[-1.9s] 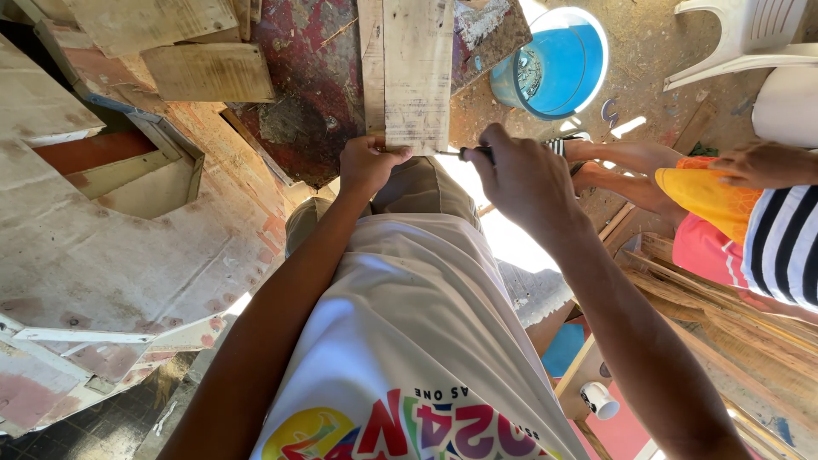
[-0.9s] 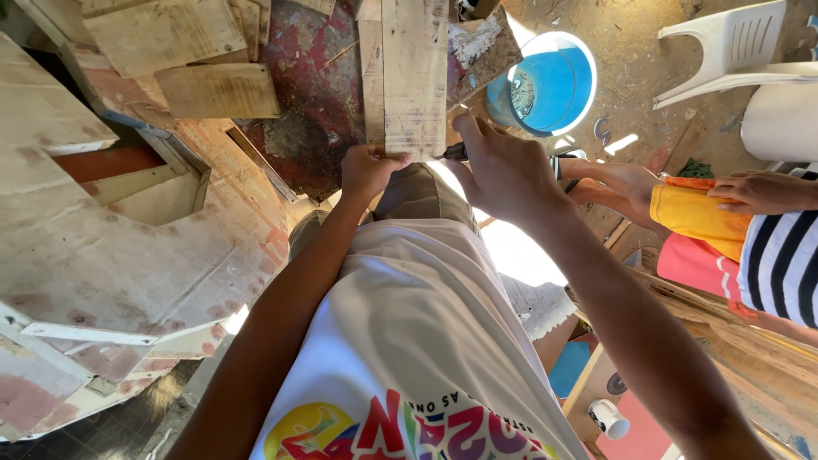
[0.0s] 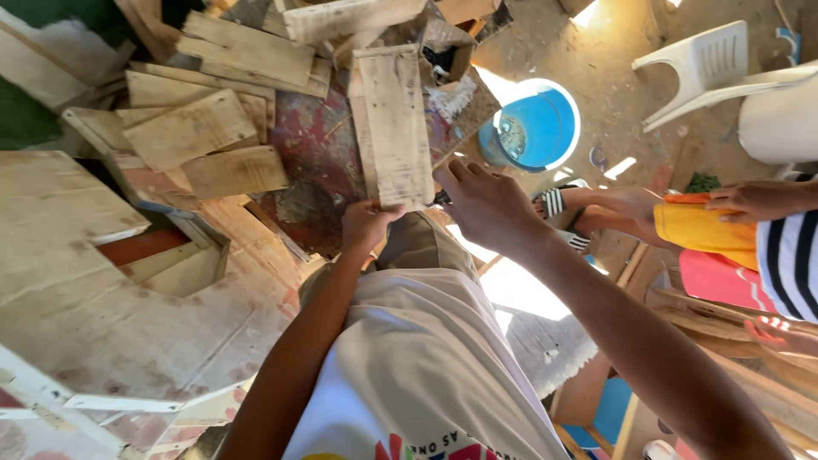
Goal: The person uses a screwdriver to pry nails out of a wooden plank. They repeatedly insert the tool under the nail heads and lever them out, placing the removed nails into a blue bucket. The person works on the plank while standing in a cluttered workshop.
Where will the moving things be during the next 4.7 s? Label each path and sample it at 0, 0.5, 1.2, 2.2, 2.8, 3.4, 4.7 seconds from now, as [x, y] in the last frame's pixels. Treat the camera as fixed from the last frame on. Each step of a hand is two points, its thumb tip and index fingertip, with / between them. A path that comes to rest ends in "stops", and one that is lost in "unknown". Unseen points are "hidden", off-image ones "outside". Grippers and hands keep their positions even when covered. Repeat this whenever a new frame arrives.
right hand: [444, 209]/[446, 184] [444, 206]/[463, 197] [455, 208]/[456, 195] [448, 215]/[461, 199] [457, 208]/[464, 201] [460, 217]/[455, 190] [445, 210]/[456, 193]

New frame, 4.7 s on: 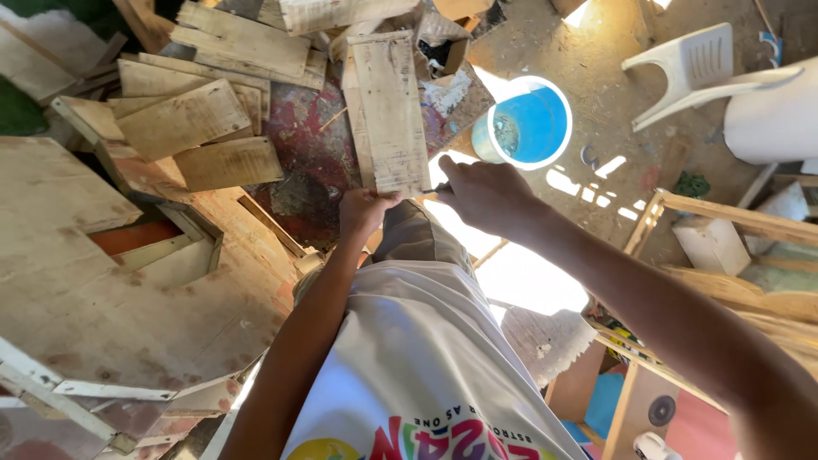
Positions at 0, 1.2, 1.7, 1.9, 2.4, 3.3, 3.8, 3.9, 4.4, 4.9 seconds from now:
right hand: [443, 194]/[453, 178] [441, 182]/[457, 159] [456, 194]/[461, 177] [444, 181]/[465, 181] [456, 193]/[450, 182] [446, 184]/[468, 181] [450, 194]/[440, 182] [456, 193]/[455, 181] [438, 178]/[449, 160] [432, 186]/[447, 177]

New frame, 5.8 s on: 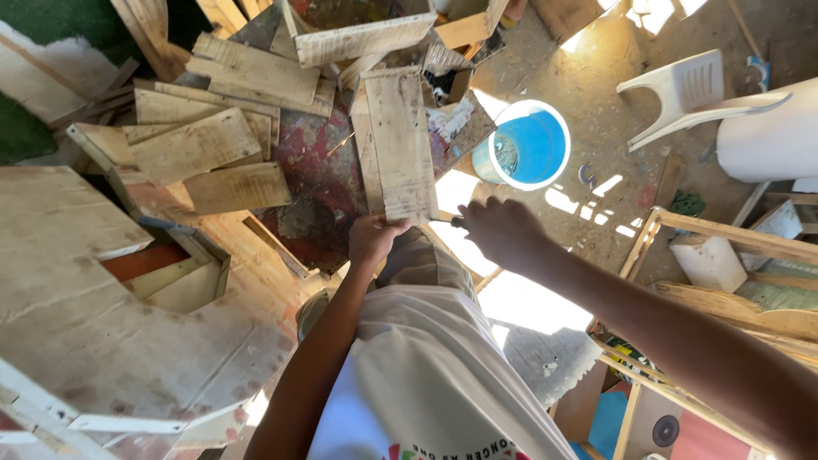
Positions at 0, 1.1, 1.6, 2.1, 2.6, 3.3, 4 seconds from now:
left hand: [407, 221]/[398, 219] [407, 156]/[392, 178] stops
right hand: [468, 231]/[480, 222] [466, 252]/[464, 236] [451, 240]/[462, 242] [457, 230]/[468, 235] [458, 243]/[468, 249] [446, 246]/[461, 241] [467, 251]/[472, 244]

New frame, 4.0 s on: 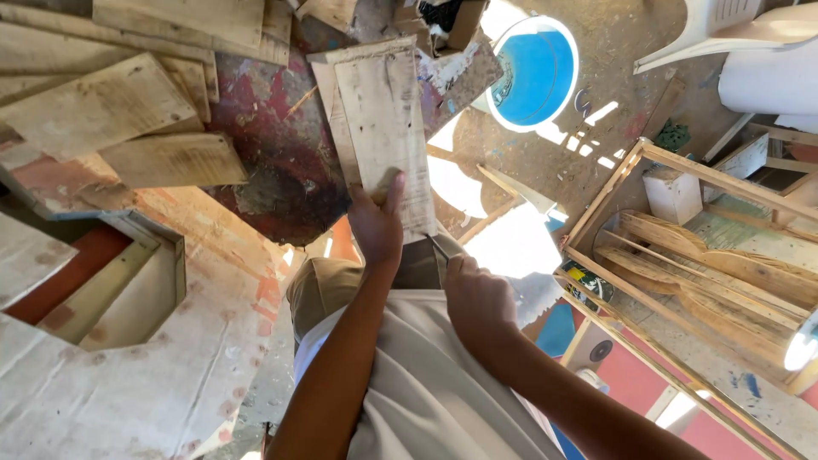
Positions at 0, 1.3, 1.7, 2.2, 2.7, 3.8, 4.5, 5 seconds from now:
black-handled screwdriver: [450, 262] [446, 259] [472, 269] [455, 265] [449, 264] [442, 271] [451, 265] [456, 265]
left hand: [399, 173]/[377, 191] [402, 174]/[376, 192] [397, 173]/[373, 186] [397, 172]/[377, 190] [397, 169]/[378, 186] [401, 176]/[362, 181] [404, 168]/[380, 179] [405, 172]/[381, 185]
right hand: [461, 283]/[467, 273] [456, 283]/[459, 269] [469, 281]/[476, 281] [456, 276]/[463, 266] [456, 286]/[459, 262] [447, 259]/[441, 276] [460, 258]/[452, 284] [457, 278]/[463, 274]

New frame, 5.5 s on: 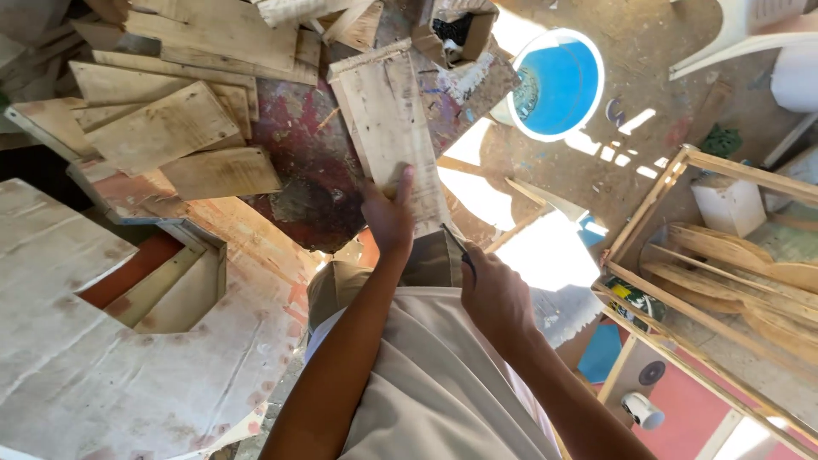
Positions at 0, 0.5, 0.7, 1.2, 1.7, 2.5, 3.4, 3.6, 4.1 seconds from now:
right hand: [465, 267]/[466, 248] [467, 276]/[462, 256] [463, 273]/[462, 253] [469, 279]/[463, 250] [462, 286]/[464, 254] [458, 264]/[457, 255] [466, 279]/[472, 261] [464, 279]/[468, 254] [471, 277]/[466, 254]

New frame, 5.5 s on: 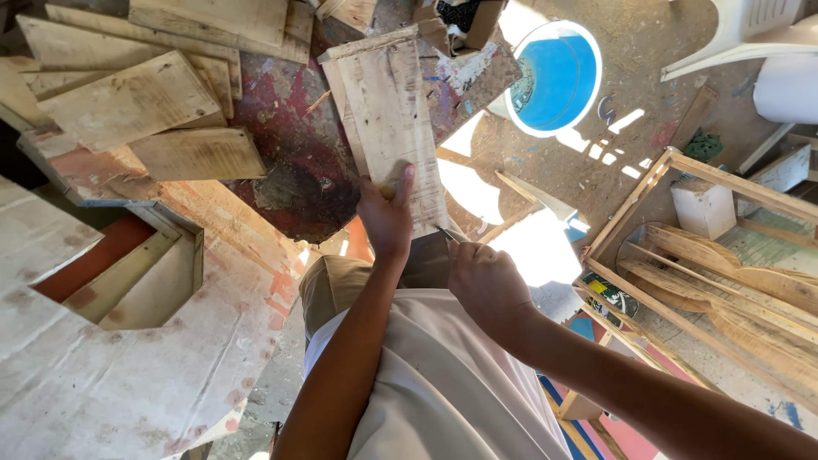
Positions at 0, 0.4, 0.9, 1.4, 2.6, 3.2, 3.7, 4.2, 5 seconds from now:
open wooden box frame: [386, 129] [386, 128] [388, 128] [384, 126] [386, 127] [376, 128] [384, 202] [420, 261] [428, 174]
black-handled screwdriver: [463, 245] [469, 250] [464, 248] [458, 258] [459, 253] [491, 278] [574, 334] [580, 295] [550, 129]
left hand: [411, 165]/[390, 181] [410, 165]/[390, 181] [409, 164]/[390, 180] [411, 162]/[388, 182] [408, 165]/[389, 181] [398, 161]/[380, 165] [307, 245]/[340, 239] [263, 326]/[308, 367] [325, 228]/[339, 220]
right hand: [465, 265]/[470, 254] [473, 273]/[469, 253] [464, 264]/[466, 256] [455, 262]/[457, 249] [455, 257]/[454, 255] [491, 257]/[475, 264] [570, 307]/[570, 309] [600, 264]/[581, 260] [534, 155]/[534, 131]

